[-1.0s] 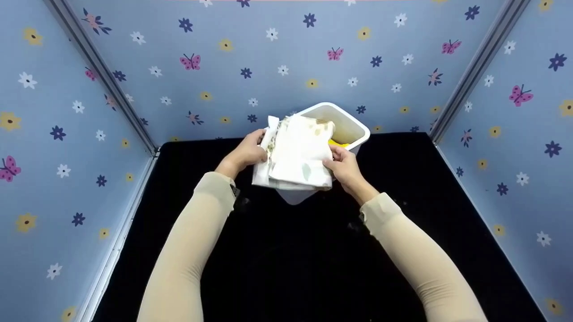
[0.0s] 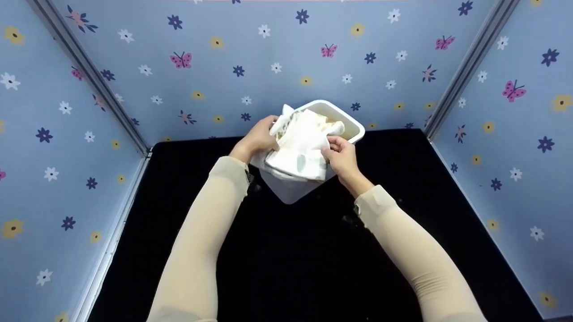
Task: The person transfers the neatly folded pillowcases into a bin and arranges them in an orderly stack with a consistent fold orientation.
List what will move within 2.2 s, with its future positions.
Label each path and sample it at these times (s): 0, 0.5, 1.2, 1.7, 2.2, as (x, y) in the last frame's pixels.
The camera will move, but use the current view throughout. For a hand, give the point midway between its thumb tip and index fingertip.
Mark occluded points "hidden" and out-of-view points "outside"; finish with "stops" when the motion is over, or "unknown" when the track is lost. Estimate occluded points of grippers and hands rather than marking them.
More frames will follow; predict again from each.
folded white patterned pillowcases: (301, 145) (301, 133) (302, 138) (299, 144) (294, 150)
left hand: (274, 131) (273, 116) (274, 119) (274, 122) (265, 127)
right hand: (315, 140) (313, 134) (304, 142) (306, 146) (303, 151)

